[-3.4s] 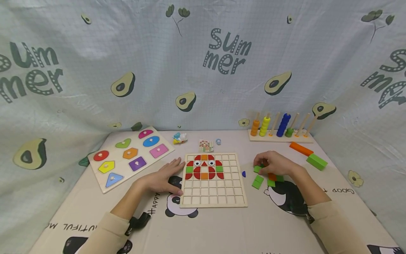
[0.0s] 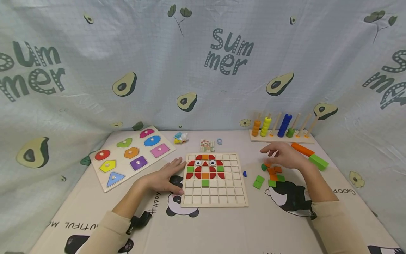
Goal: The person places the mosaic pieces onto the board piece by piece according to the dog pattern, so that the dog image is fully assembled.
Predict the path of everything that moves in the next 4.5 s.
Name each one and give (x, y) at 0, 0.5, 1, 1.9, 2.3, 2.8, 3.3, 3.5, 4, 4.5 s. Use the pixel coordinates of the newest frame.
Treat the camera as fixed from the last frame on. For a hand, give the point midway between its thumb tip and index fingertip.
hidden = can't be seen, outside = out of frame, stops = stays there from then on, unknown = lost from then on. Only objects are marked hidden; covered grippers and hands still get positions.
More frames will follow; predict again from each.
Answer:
orange square tile: (268, 164) (267, 163) (265, 159) (222, 169) (213, 182) stops
right hand: (260, 157) (264, 164) (262, 158) (221, 170) (212, 184) (212, 185) (217, 176) (232, 163) (263, 163) (266, 169)

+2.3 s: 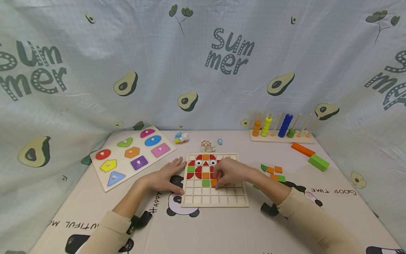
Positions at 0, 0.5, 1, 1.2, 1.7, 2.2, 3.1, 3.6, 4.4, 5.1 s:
orange square tile: (270, 170) (270, 170) (270, 170) (270, 170) (270, 170) (270, 170) (248, 157) (224, 175) (222, 183) (222, 183)
right hand: (213, 184) (212, 185) (217, 176) (232, 163) (264, 164) (267, 170) (245, 156) (221, 175) (217, 182) (239, 160)

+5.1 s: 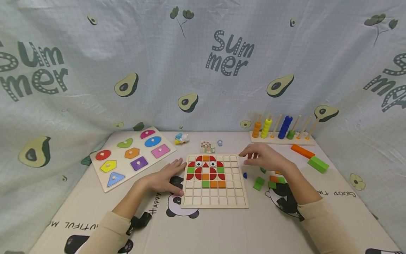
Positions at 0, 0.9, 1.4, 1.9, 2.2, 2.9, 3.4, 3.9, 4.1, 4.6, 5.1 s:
dark green quarter-circle tile: (263, 170) (265, 167) (260, 160) (235, 173) (230, 183) stops
right hand: (238, 161) (261, 169) (256, 161) (232, 174) (228, 184) (225, 186) (233, 174) (242, 177) (242, 176) (242, 176) (236, 180)

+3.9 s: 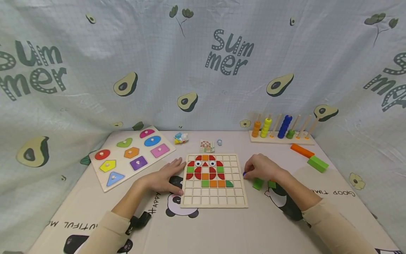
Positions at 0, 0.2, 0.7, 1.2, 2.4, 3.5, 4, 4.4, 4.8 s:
blue semicircle tile: (244, 174) (245, 174) (245, 173) (239, 179) (237, 185) stops
light green square tile: hidden hidden hidden hidden hidden (280, 178) (274, 170) (238, 167) (210, 185)
right hand: (242, 177) (242, 175) (242, 175) (236, 179) (235, 181) (277, 179) (271, 168) (235, 166) (207, 184)

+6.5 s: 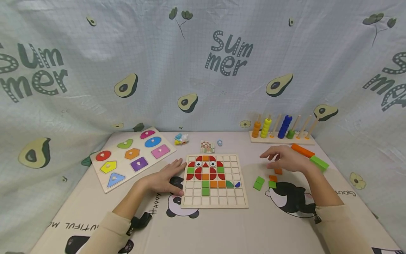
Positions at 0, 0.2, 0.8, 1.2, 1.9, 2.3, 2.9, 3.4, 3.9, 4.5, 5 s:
orange square tile: (278, 171) (278, 171) (279, 169) (269, 158) (220, 180) (215, 190) stops
orange square tile: (273, 179) (273, 179) (273, 179) (273, 179) (273, 179) (273, 179) (273, 179) (273, 179) (273, 179) (274, 175) (260, 162)
right hand: (260, 162) (271, 165) (275, 169) (266, 158) (217, 178) (210, 190) (210, 190) (242, 163) (270, 176) (269, 175) (257, 162)

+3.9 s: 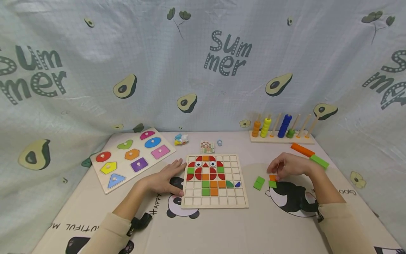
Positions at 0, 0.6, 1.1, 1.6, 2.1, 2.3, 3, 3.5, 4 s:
orange square tile: (273, 178) (274, 174) (260, 162) (231, 174) (222, 191) stops
right hand: (270, 175) (269, 174) (257, 161) (228, 174) (217, 190) (218, 191) (218, 188) (246, 169) (257, 180)

